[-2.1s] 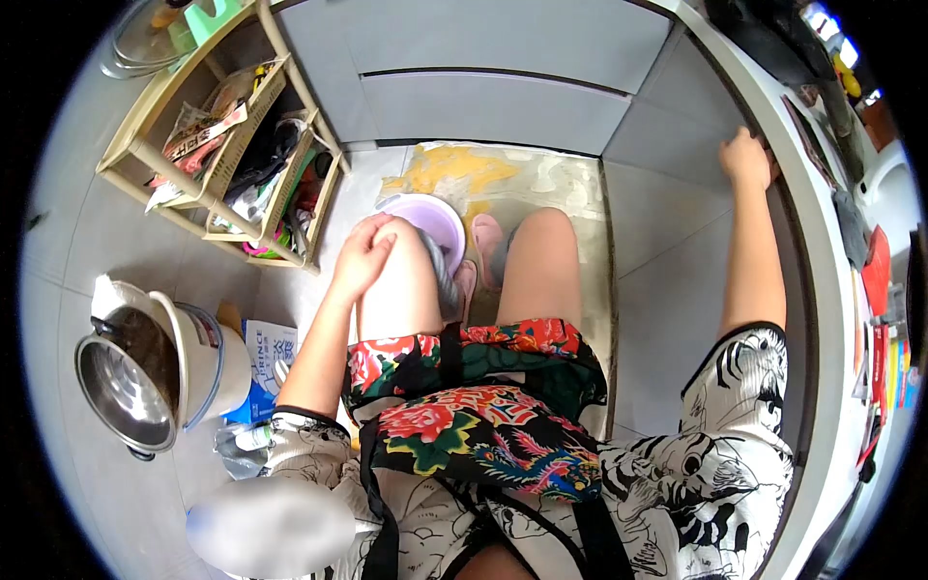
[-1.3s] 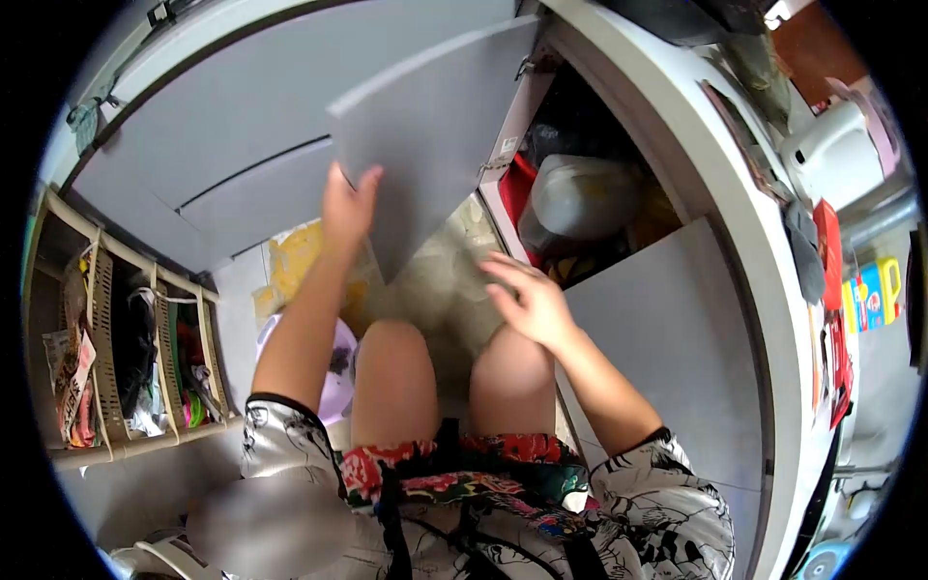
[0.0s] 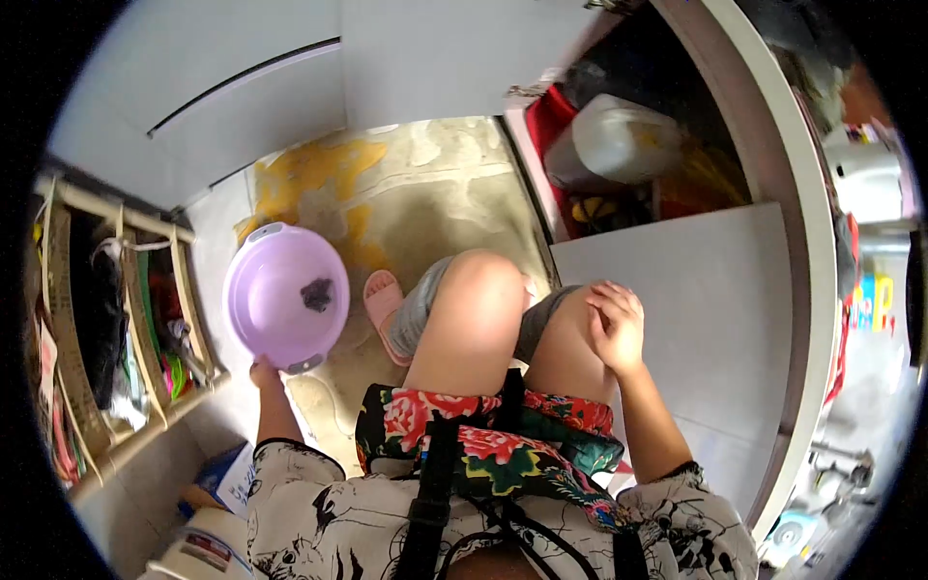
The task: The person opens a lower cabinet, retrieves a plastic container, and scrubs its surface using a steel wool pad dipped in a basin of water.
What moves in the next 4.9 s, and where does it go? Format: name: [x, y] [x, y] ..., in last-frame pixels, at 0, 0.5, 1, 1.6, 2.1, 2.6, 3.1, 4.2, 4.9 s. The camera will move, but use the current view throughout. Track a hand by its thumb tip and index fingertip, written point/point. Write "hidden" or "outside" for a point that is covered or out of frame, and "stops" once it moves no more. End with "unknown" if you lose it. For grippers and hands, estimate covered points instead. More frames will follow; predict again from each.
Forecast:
translucent plastic jug: [612, 145] [612, 145] [629, 139] [623, 149] [512, 178] [429, 299] [380, 353] [376, 394] [376, 394]
left hand: [260, 346]/[263, 346] [272, 333]/[276, 331] [279, 306]/[274, 286] [316, 440]/[286, 424] [317, 526]/[278, 530] [280, 513]/[273, 503] [284, 520]/[278, 518] [318, 509]/[313, 510] [324, 513]/[318, 512]
right hand: [595, 308]/[592, 297] [612, 304]/[607, 290] [672, 126]/[670, 129] [660, 125]/[657, 126] [545, 163]/[548, 169] [421, 314]/[418, 314] [367, 386]/[353, 374] [552, 193]/[543, 193] [503, 186]/[499, 189]

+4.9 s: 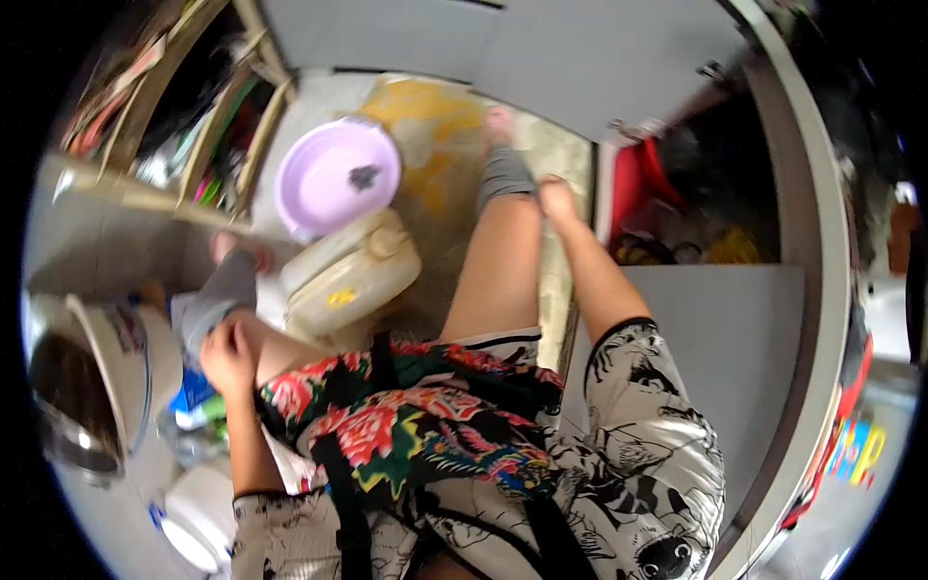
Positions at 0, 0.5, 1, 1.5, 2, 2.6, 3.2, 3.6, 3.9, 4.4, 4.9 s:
grey cabinet door: [602, 58] [602, 58] [595, 49] [585, 55] [656, 145] [693, 155] stops
translucent plastic jug: [349, 273] [349, 273] [349, 273] [349, 273] [349, 273] [351, 268] [359, 282] [355, 281] [358, 279] [355, 276] [360, 291]
steel wool pad: [364, 177] [364, 177] [364, 177] [364, 177] [364, 177] [364, 177] [368, 204] [388, 204] [358, 169] [404, 208] [367, 276]
left hand: [237, 322]/[233, 320] [227, 327]/[223, 326] [227, 330]/[225, 329] [226, 359]/[224, 362] [270, 307]/[265, 299] [351, 290]/[343, 263] [358, 318]/[360, 295] [360, 312]/[353, 285] [358, 306]/[349, 282] [354, 300]/[339, 285] [317, 322]/[306, 308]
right hand: [538, 183]/[535, 185] [545, 258]/[541, 258] outside outside [740, 108]/[731, 95] [390, 167]/[391, 163] [367, 207]/[354, 197] [388, 196]/[378, 189] [351, 179]/[351, 162] [403, 213]/[394, 203] [368, 280]/[343, 258]

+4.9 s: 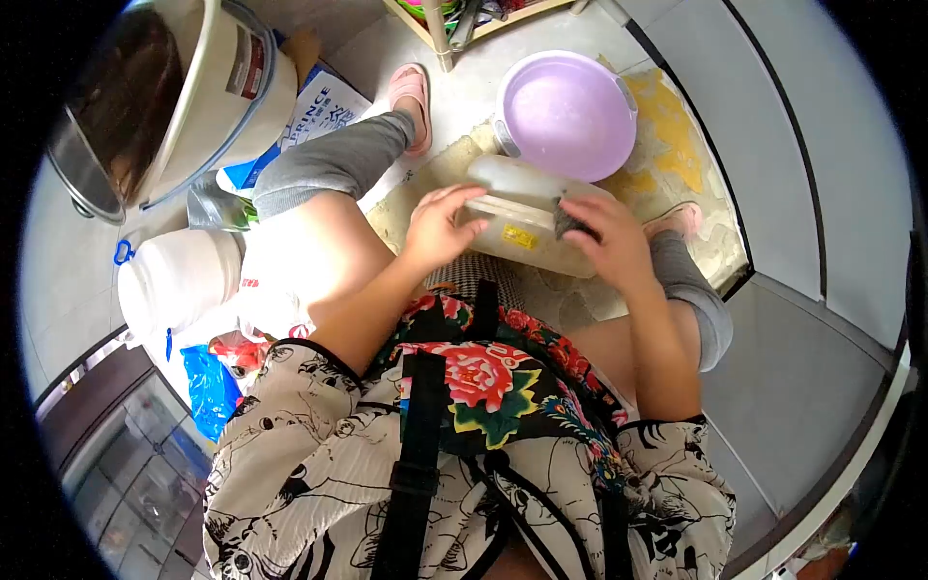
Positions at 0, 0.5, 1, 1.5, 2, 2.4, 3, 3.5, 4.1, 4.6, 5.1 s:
steel wool pad: [570, 222] [558, 225] [560, 225] [569, 225] [558, 222] [512, 209] [518, 215] [514, 213] [510, 206] [521, 215] [485, 203]
left hand: [481, 211]/[482, 190] [474, 208]/[471, 187] [474, 209]/[471, 189] [475, 208]/[471, 190] [474, 206]/[471, 190] [468, 205]/[458, 180] [459, 203]/[453, 176] [456, 201]/[452, 174] [455, 198]/[451, 173] [453, 199]/[452, 176] [450, 198]/[452, 183]
right hand: [573, 229]/[574, 193] [563, 236]/[550, 214] [560, 236]/[552, 217] [572, 237]/[566, 214] [569, 235]/[556, 219] [514, 227]/[502, 209] [527, 226]/[511, 209] [514, 225]/[503, 205] [514, 220]/[503, 202] [526, 227]/[515, 212] [494, 211]/[485, 200]

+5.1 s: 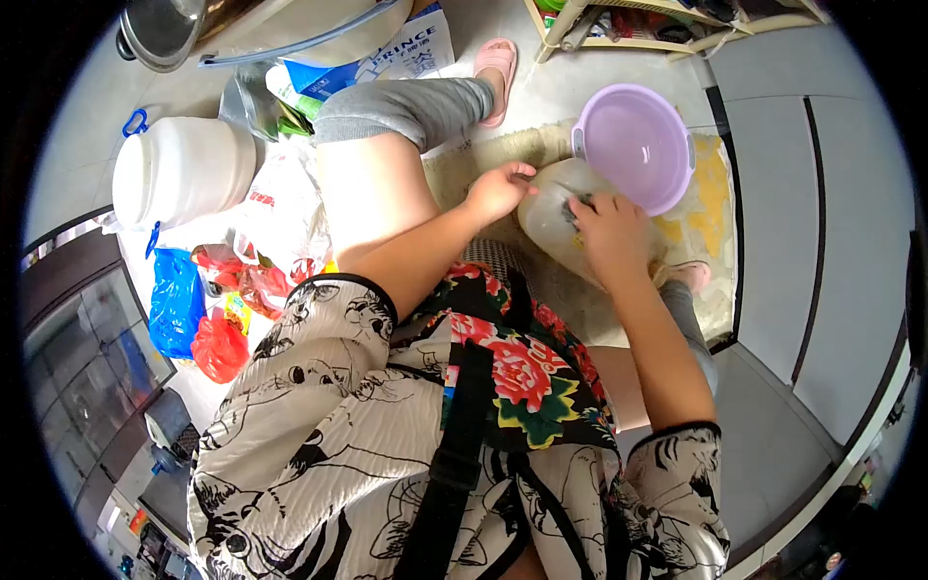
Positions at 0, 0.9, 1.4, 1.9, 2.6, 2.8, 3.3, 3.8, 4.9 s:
translucent plastic jug: [584, 223] [587, 223] [605, 235] [603, 231] [610, 240] stops
steel wool pad: [576, 207] [615, 237] [635, 254] [618, 239] [614, 283] [636, 279] [632, 257] [624, 252] [620, 259]
left hand: [528, 185]/[532, 171] [518, 178]/[525, 166] [556, 202]/[564, 186] [561, 202]/[565, 183] [610, 242]/[616, 221] [612, 243]/[616, 223] [610, 242]/[612, 224] [613, 240]/[616, 222] [604, 234]/[613, 222]
right hand: [584, 219]/[577, 204] [537, 190]/[532, 180] [635, 266]/[637, 242] [624, 251]/[623, 231] [611, 290]/[626, 274] [627, 284]/[642, 270] [640, 262]/[650, 251] [621, 258]/[631, 244] [616, 268]/[625, 253]

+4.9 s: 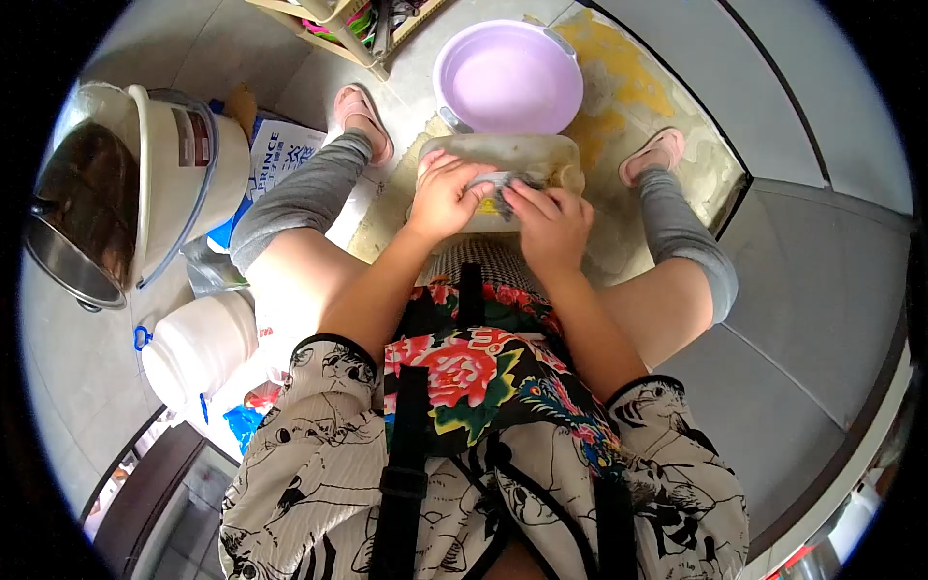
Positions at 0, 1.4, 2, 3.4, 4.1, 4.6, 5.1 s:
steel wool pad: [513, 196] [591, 180] [562, 185] [572, 190] [559, 196] [570, 161] [553, 170]
left hand: [488, 185]/[489, 169] [499, 173]/[490, 158] [524, 178]/[504, 167] stops
right hand: [518, 206]/[513, 188] [587, 167]/[593, 155] [560, 183]/[568, 180] [576, 180]/[577, 179] [560, 196]/[569, 188] [575, 145]/[580, 144] [553, 153]/[554, 151]

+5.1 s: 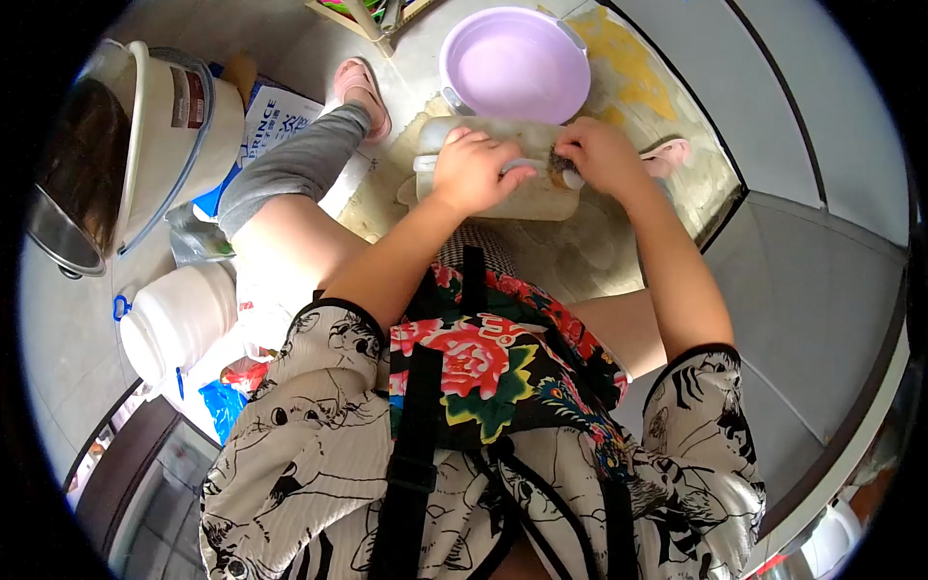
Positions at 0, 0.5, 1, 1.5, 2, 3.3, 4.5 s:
steel wool pad: [561, 162] [559, 169] [569, 154] [558, 168] [554, 150] [484, 141] [560, 137]
left hand: [528, 172]/[510, 159] [533, 170]/[515, 156] [529, 172]/[509, 158] [532, 172]/[511, 159] [530, 176]/[511, 163] [490, 179]/[486, 161] [491, 179]/[487, 162]
right hand: [563, 146]/[564, 144] [560, 153]/[563, 153] [557, 157]/[564, 143] [556, 152]/[556, 147] [555, 148]/[554, 140] [500, 142]/[492, 137] [556, 142]/[549, 133]

